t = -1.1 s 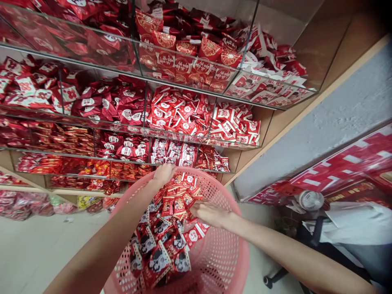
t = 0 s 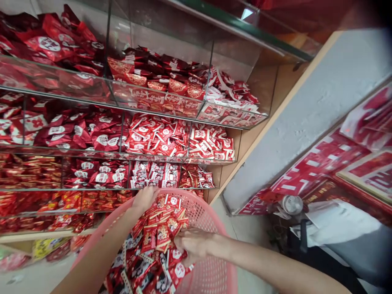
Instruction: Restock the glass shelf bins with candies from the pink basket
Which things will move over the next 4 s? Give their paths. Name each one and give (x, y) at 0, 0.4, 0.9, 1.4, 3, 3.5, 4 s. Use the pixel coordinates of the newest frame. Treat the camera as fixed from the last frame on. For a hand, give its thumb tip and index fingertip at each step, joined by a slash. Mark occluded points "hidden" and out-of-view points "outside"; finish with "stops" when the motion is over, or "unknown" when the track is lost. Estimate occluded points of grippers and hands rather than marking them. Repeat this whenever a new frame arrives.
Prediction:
pink plastic basket: (158, 260) (160, 269) (162, 260) (163, 263) (162, 275) (162, 272) (162, 272)
right hand: (183, 267)/(181, 253) (183, 261)/(189, 254) (177, 206)/(176, 201) (175, 206)/(173, 200) (188, 239)/(187, 229) (186, 231)/(186, 223) unknown

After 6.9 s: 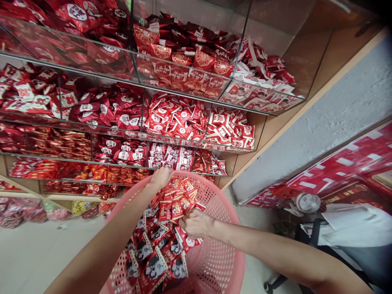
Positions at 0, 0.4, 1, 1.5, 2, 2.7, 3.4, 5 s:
pink plastic basket: (175, 243) (175, 243) (175, 215) (175, 209) (175, 212) (177, 231) (174, 235) (174, 235)
red and white candy packet: hidden hidden hidden hidden (183, 129) (198, 156) (196, 215) (194, 217)
left hand: (174, 172)/(172, 174) (173, 172)/(172, 174) (172, 172)/(170, 175) (171, 172)/(171, 174) (171, 172)/(171, 173) (171, 173)/(171, 172) (167, 173)/(171, 169) (169, 170)/(166, 167)
right hand: (188, 229)/(185, 225) (194, 231)/(193, 228) (196, 235)/(201, 234) (184, 130)/(186, 128) (180, 136)/(182, 122) (195, 159)/(200, 154) (192, 223)/(195, 219) (201, 222)/(193, 216)

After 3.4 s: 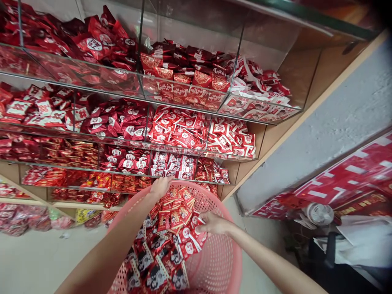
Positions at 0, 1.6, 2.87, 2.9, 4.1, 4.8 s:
pink plastic basket: (176, 247) (176, 247) (176, 228) (176, 227) (174, 225) (173, 238)
red and white candy packet: hidden hidden hidden hidden (203, 169) (211, 174)
right hand: (194, 234)/(198, 230) (203, 234)/(195, 226) (194, 136)/(182, 132) (192, 135)/(180, 133) (206, 173)/(203, 166) (212, 175)/(214, 173)

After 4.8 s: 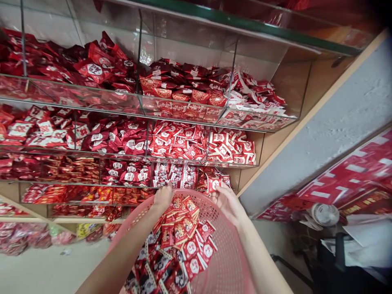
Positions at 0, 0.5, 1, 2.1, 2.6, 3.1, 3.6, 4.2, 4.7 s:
pink plastic basket: (179, 253) (191, 253) (191, 253) (188, 258) (189, 252) (190, 232) (187, 227) (188, 223) (187, 219)
red and white candy packet: (214, 185) (220, 190) (212, 192) (200, 238) hidden hidden hidden hidden hidden
red and white candy packet: hidden hidden hidden hidden hidden hidden hidden (189, 151) (198, 151)
left hand: (174, 191)/(171, 186) (181, 193)/(172, 190) (178, 190)/(168, 194) stops
right hand: (216, 187)/(217, 184) (222, 192)/(222, 189) (214, 194)/(214, 190) (200, 245)/(196, 238) (212, 238)/(213, 238) (203, 173)/(199, 176) (200, 154)/(196, 157) (195, 156)/(194, 159) (203, 147)/(204, 150)

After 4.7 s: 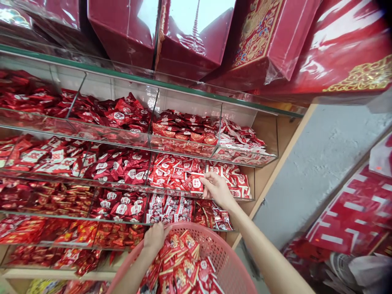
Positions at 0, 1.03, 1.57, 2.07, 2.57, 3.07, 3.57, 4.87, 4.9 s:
pink plastic basket: (183, 268) (176, 263) (182, 286) outside outside (183, 275) (184, 268) outside outside
red and white candy packet: (196, 183) (185, 236) (184, 239) (209, 282) (211, 290) hidden hidden hidden hidden
red and white candy packet: hidden hidden hidden hidden hidden hidden (203, 172) (205, 267) (205, 266)
right hand: (201, 179)/(202, 182) (187, 238)/(188, 235) (184, 235)/(188, 241) (209, 277)/(215, 271) unknown

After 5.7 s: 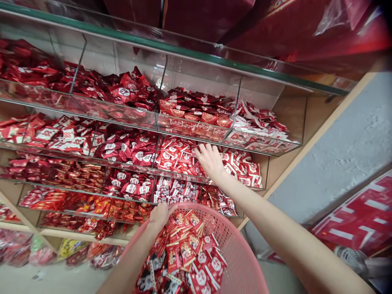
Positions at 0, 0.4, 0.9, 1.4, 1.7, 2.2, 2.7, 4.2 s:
pink plastic basket: (191, 260) (192, 257) (192, 262) (192, 289) (192, 287) (193, 284) (190, 265) (186, 272)
red and white candy packet: hidden (205, 158) (209, 172) (200, 233) (209, 237) hidden hidden hidden
right hand: (203, 155)/(198, 152) (209, 159)/(206, 157) (219, 176)/(215, 172) (206, 222)/(201, 214) (218, 233)/(207, 234) (214, 241)/(209, 242) (205, 246)/(206, 248) (208, 211)/(205, 210)

